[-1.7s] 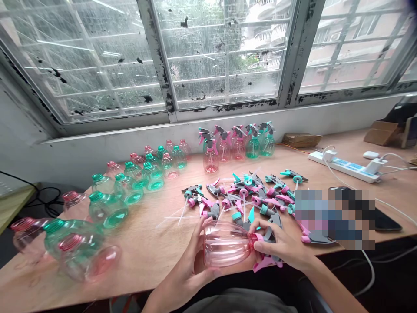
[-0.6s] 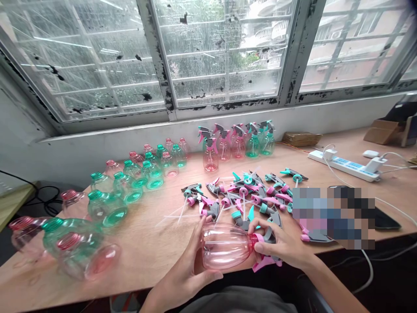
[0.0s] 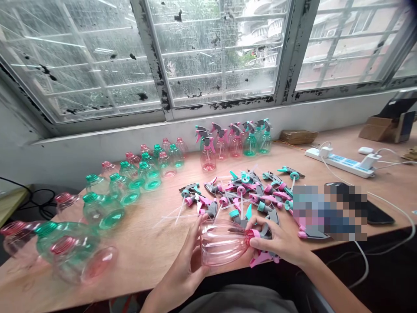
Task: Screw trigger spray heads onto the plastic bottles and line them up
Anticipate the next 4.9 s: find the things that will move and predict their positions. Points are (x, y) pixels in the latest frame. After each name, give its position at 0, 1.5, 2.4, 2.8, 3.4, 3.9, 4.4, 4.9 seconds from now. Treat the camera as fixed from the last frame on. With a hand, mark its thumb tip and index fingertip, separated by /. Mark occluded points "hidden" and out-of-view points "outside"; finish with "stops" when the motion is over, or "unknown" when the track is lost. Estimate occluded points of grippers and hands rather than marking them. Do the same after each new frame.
left hand: (211, 260)/(200, 216) (214, 264)/(197, 216) (214, 268)/(198, 217) (214, 267)/(197, 217) (208, 261)/(199, 220) (209, 262)/(199, 219) (211, 262)/(197, 217) (207, 257)/(201, 219)

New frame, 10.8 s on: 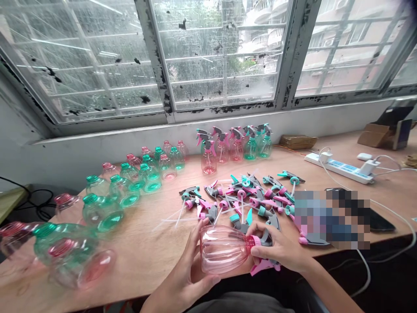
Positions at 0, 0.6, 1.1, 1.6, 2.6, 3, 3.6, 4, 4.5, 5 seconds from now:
left hand: (216, 274)/(207, 222) (214, 272)/(202, 222) (208, 265)/(203, 224) (211, 269)/(205, 222) (215, 276)/(204, 221) (208, 267)/(204, 228) (212, 274)/(202, 225) (209, 266)/(205, 230) (209, 266)/(203, 225) (212, 270)/(202, 223)

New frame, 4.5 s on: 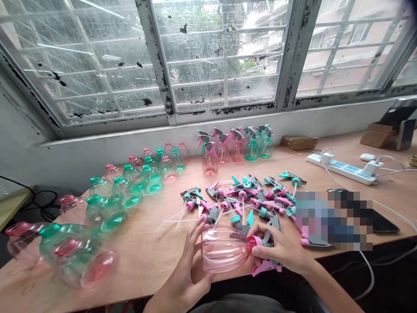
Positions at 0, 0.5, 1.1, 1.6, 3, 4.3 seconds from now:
left hand: (210, 267)/(204, 225) (213, 270)/(203, 224) (209, 265)/(208, 230) (213, 272)/(202, 223) stops

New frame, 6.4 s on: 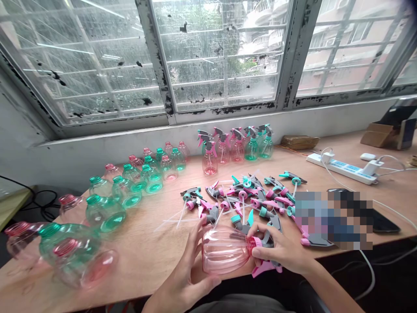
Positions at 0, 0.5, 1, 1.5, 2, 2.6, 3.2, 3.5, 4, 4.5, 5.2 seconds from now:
left hand: (216, 275)/(204, 222) (210, 270)/(207, 228) (210, 270)/(203, 225) (210, 265)/(204, 225) (213, 268)/(206, 223) (212, 267)/(203, 223) (213, 272)/(203, 224) (215, 277)/(201, 223) (216, 274)/(207, 224) stops

